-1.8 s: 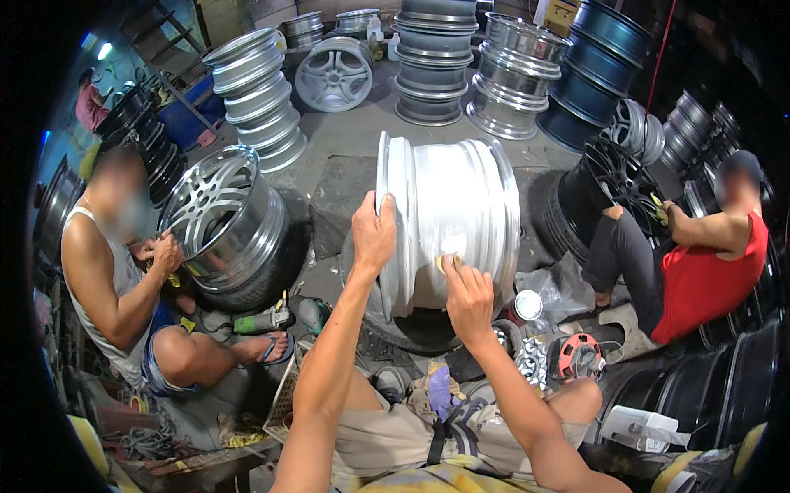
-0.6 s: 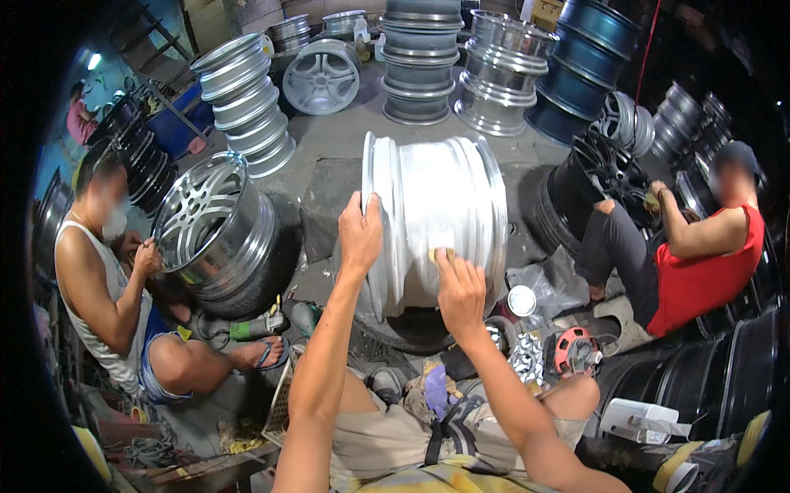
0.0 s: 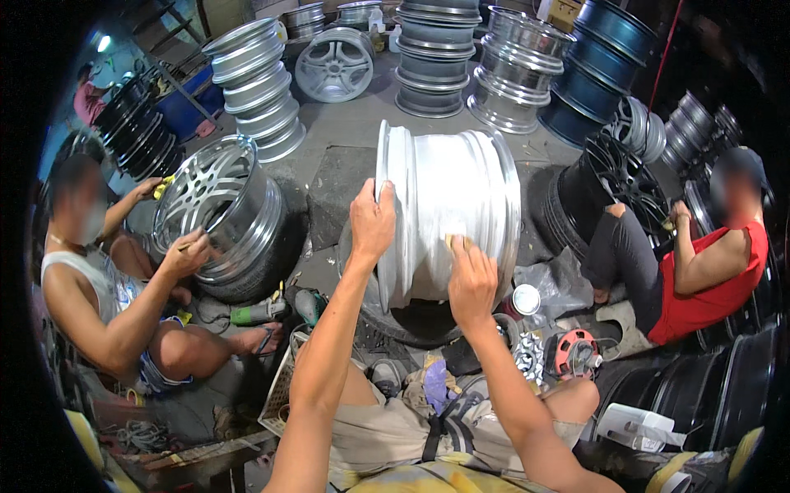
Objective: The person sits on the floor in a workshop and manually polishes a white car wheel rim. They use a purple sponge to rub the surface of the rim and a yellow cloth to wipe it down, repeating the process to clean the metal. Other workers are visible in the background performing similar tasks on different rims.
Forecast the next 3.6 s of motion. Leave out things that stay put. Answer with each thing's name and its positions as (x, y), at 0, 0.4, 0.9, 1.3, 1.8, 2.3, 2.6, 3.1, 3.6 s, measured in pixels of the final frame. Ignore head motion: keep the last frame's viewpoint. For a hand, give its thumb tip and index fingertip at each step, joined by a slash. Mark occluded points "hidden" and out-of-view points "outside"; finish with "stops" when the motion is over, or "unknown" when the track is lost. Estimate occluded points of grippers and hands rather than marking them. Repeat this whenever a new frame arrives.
small tan sandpaper pad: (454, 242) (457, 226) (452, 227) (455, 237) (452, 220) (449, 281) (460, 350) stops
left hand: (386, 185)/(383, 197) (385, 186)/(382, 197) (387, 185)/(383, 195) (388, 187)/(385, 197) (384, 184)/(381, 194) (378, 182)/(373, 185) (430, 223)/(434, 183) (402, 344)/(425, 311) (415, 329)/(430, 300)
right hand: (459, 254)/(458, 232) (462, 253)/(463, 231) (458, 252)/(457, 227) (461, 256)/(461, 233) (453, 251)/(450, 225) (452, 295)/(453, 276) (462, 359)/(460, 345) (458, 362)/(454, 352) (457, 359)/(454, 350)

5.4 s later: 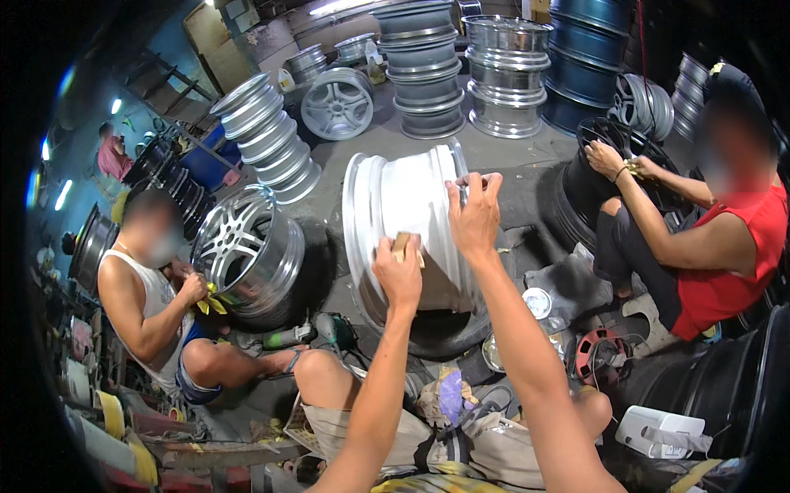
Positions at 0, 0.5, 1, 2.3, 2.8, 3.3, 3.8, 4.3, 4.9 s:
small tan sandpaper pad: (405, 244) (401, 247) (399, 252) (412, 256) (403, 269) (401, 269) (413, 266) (417, 263) (417, 271)
left hand: (414, 238)/(404, 250) (412, 237)/(405, 252) (409, 238)/(403, 252) (427, 248)/(419, 261) (414, 257)/(408, 268) (410, 254)/(407, 269) (424, 252)/(416, 267) stops

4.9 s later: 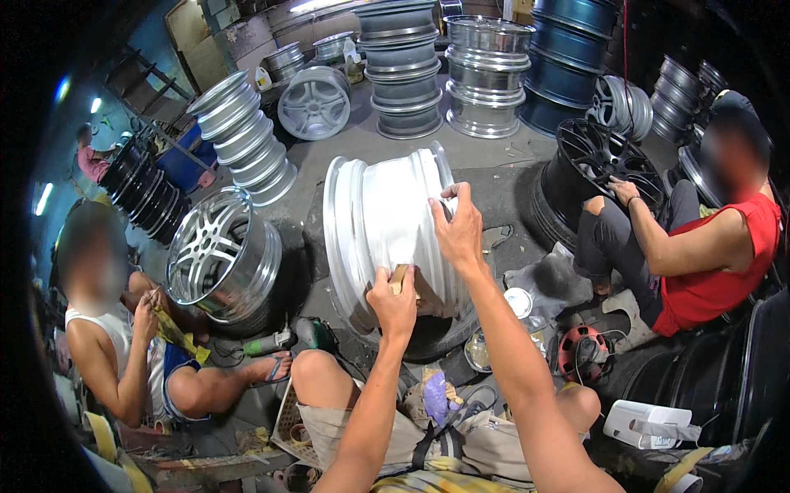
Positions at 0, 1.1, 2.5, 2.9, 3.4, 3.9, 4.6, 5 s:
small tan sandpaper pad: (400, 276) (294, 246) (374, 254) (422, 321) (433, 369) hidden hidden hidden
purple abrasive sheet: (434, 398) (434, 398) (434, 398) (434, 398) (434, 398) (435, 386) (415, 379) (411, 377)
left hand: (411, 259)/(400, 273) (302, 231)/(297, 233) (371, 250)/(370, 242) (415, 325)/(417, 312) (430, 364)/(428, 366) (437, 398)/(426, 387) (401, 375)/(402, 374) (398, 378)/(399, 374)
right hand: (436, 198)/(452, 193) (377, 369)/(367, 382) (378, 380)/(373, 395) (447, 356)/(449, 367) (438, 383)/(438, 366) (457, 403)/(460, 393) (430, 391)/(440, 382) (420, 387)/(426, 382)

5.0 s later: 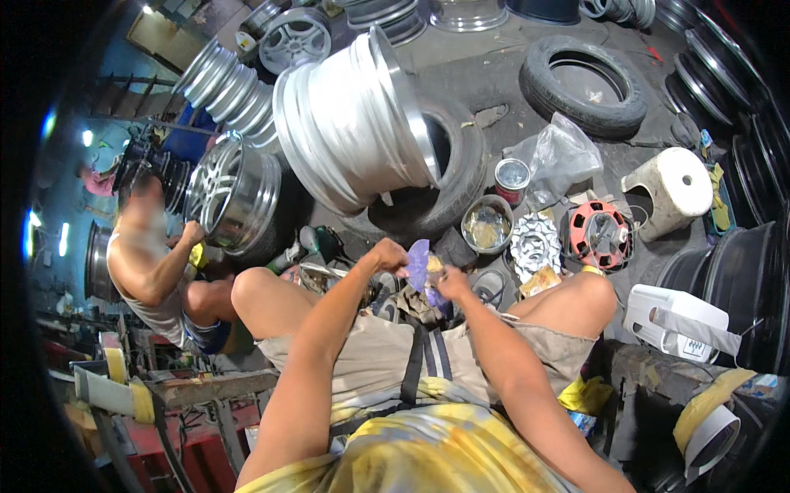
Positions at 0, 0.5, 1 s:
purple abrasive sheet: (420, 266) (447, 260) (435, 251)
left hand: (404, 267)/(406, 263) (390, 250)/(378, 248) (414, 228)/(412, 226)
right hand: (431, 277)/(438, 273) (438, 283)/(440, 281) (441, 234)/(441, 227)

